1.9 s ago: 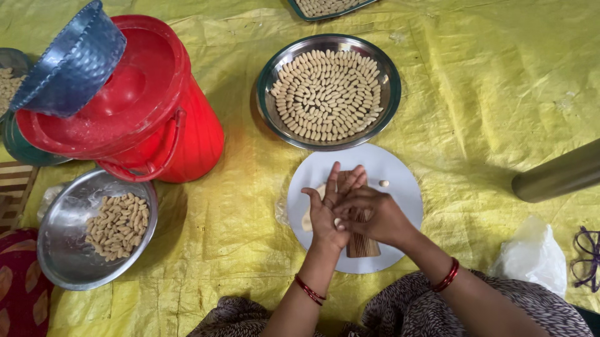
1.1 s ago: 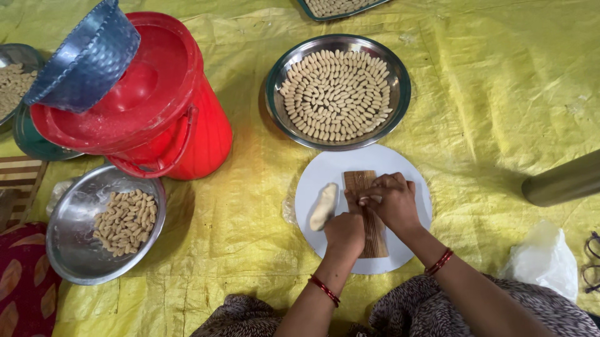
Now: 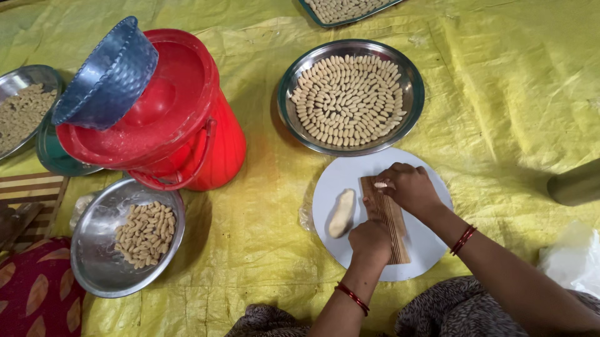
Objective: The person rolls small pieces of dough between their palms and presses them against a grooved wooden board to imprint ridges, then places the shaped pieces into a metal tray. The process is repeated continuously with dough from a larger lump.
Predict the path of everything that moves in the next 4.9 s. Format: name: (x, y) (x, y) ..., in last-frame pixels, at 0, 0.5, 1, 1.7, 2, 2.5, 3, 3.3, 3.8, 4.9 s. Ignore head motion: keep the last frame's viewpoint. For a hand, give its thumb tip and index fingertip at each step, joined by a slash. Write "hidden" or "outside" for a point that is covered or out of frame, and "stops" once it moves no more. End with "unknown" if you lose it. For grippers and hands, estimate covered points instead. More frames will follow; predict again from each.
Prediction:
small dough piece: (381, 185) (415, 107) hidden hidden hidden hidden hidden hidden hidden hidden
small dough piece: (413, 188) (413, 188) (413, 188) (413, 188) (392, 195) hidden hidden hidden hidden (363, 229)
left hand: (380, 235)/(360, 199) (386, 244)/(361, 203) (382, 245)/(363, 205) (376, 230)/(363, 200) (362, 180)/(363, 169) (353, 188)/(395, 176) (356, 194)/(380, 172) (340, 199)/(370, 169) (345, 184)/(381, 168) (321, 187)/(372, 166)
right hand: (380, 190)/(380, 180) (416, 111)/(416, 105) (407, 106)/(410, 105) (413, 197)/(409, 181) (393, 204)/(391, 192) (361, 246)/(349, 197) (358, 233)/(353, 182) (340, 262)/(333, 206) (349, 249)/(335, 199) (368, 230)/(364, 216)

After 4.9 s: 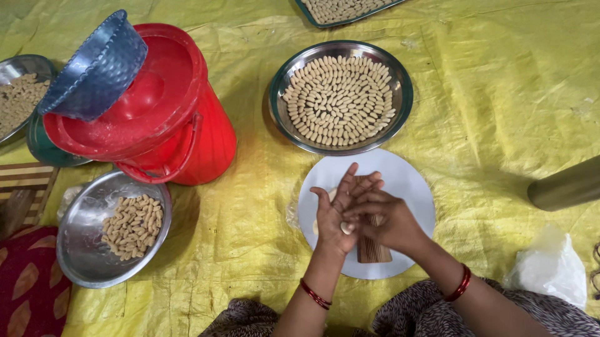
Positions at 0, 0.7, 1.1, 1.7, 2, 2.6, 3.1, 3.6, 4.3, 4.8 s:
small dough piece: (346, 227) (369, 199) (368, 202) (365, 197) (365, 190) (367, 189) (383, 148) hidden hidden hidden
left hand: (307, 185)/(358, 166) (357, 220)/(348, 203) (361, 229)/(350, 204) (363, 232)/(351, 206) (365, 230)/(356, 211) (369, 238)/(350, 201) (363, 243)/(351, 202) (368, 240)/(351, 199) (363, 233)/(349, 195) (372, 216)/(358, 203)
right hand: (352, 229)/(349, 215) (369, 201)/(368, 195) (369, 206)/(367, 197) (363, 199)/(371, 179) (362, 192)/(370, 168) (370, 180)/(374, 173) (387, 151)/(389, 145) (400, 106)/(402, 104) (412, 205)/(417, 202) outside/(462, 322)

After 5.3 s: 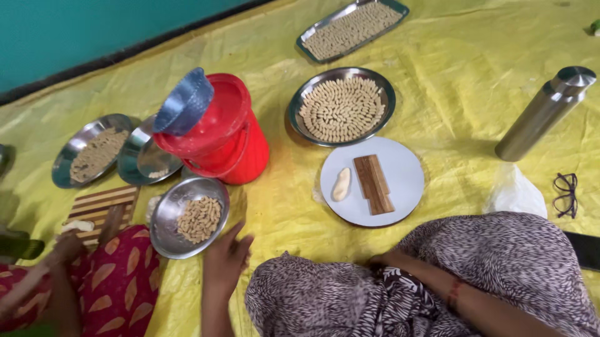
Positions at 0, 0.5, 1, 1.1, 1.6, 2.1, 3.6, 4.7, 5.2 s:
large elongated dough lump: (341, 184) (341, 184) (347, 179) (347, 182) (353, 198) (351, 212) stops
small dough piece: hidden hidden hidden hidden hidden hidden (360, 182) (389, 154) (389, 154)
left hand: (252, 240)/(244, 224) (257, 258)/(251, 239) (354, 186)/(341, 170) (353, 192)/(338, 176) (359, 186)/(361, 189) (364, 182)/(367, 195) (362, 183)/(358, 192) (355, 170)/(365, 180) (362, 173)/(365, 189)
right hand: (377, 270)/(367, 266) (382, 285)/(378, 280) (370, 183)/(367, 178) (371, 184)/(368, 179) (364, 177)/(360, 171) (367, 186)/(361, 178) (366, 186)/(368, 190) (366, 185)/(359, 174) (366, 175)/(365, 171)

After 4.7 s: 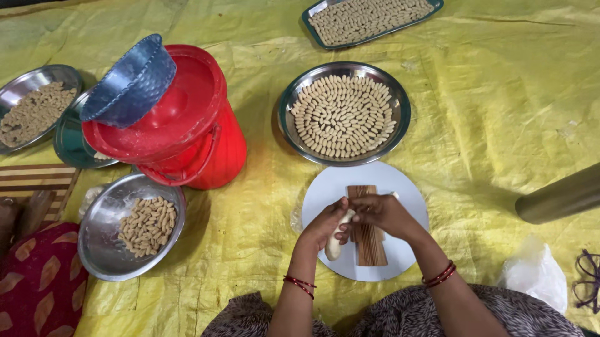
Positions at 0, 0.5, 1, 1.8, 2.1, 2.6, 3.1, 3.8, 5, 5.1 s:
small dough piece: hidden (357, 209) (359, 217) (405, 190) (393, 197) stops
small dough piece: hidden hidden hidden hidden hidden hidden (351, 213) (349, 212) (398, 193) (398, 195)
left hand: (346, 197)/(356, 209) (355, 203)/(354, 220) (356, 212)/(355, 225) (332, 194)/(333, 207) (343, 196)/(350, 207) (355, 205)/(358, 209) (355, 208)/(351, 221) (349, 207)/(343, 220) (348, 199)/(354, 212) (352, 199)/(355, 208)
right hand: (356, 218)/(350, 202) (358, 206)/(358, 200) (359, 220)/(357, 212) (405, 188)/(410, 189) (405, 187)/(402, 184) (354, 223)/(347, 206) (357, 210)/(352, 204) (355, 215)/(352, 207) (399, 194)/(405, 192) (403, 191)/(406, 192)

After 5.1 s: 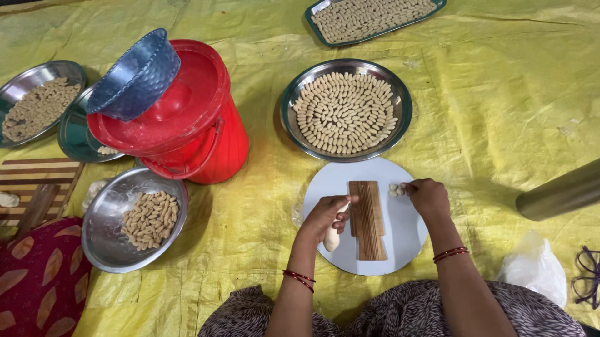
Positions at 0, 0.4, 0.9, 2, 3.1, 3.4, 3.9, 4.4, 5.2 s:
large elongated dough lump: (332, 233) (335, 238) (338, 237) (325, 230) (336, 238) (326, 245) (334, 238) (331, 231) (337, 237)
small dough piece: hidden hidden (363, 200) (407, 189) hidden hidden hidden hidden hidden
small dough piece: hidden hidden hidden hidden (361, 201) (356, 215) (385, 201) (409, 191) hidden
left hand: (353, 195)/(356, 204) (355, 196)/(356, 205) (359, 198)/(356, 213) (334, 192)/(332, 204) (358, 203)/(356, 213) (355, 208)/(353, 221) (346, 201)/(342, 210) (345, 194)/(352, 204) (357, 199)/(358, 215)
right hand: (404, 188)/(407, 189) (359, 217)/(352, 203) (362, 199)/(359, 195) (407, 184)/(410, 193) (357, 202)/(357, 196) (359, 216)/(351, 206) (366, 200)/(365, 207) (407, 192)/(413, 192) (358, 202)/(358, 198)

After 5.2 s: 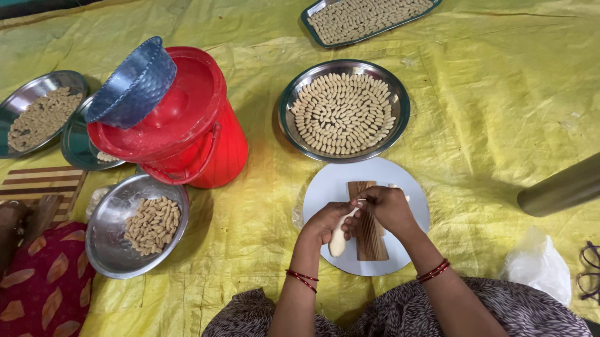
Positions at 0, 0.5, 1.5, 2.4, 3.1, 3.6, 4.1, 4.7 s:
large elongated dough lump: (337, 238) (328, 243) (333, 233) (339, 237) (329, 245) (328, 230) (331, 231) (340, 239)
small dough piece: (360, 202) (353, 214) (413, 181) hidden hidden hidden hidden hidden
small dough piece: hidden hidden hidden (359, 201) (358, 213) (419, 165) (406, 184) hidden
left hand: (357, 199)/(358, 215) (355, 208)/(354, 221) (342, 196)/(348, 203) (356, 198)/(358, 216) (357, 208)/(353, 222) (334, 190)/(330, 203) (339, 191)/(337, 204) (347, 191)/(355, 206)
right hand: (358, 203)/(358, 198) (357, 215)/(356, 210) (409, 182)/(413, 181) (360, 201)/(358, 197) (359, 216)/(359, 212) (420, 168)/(414, 175) (416, 184)/(408, 180) (356, 219)/(351, 209)

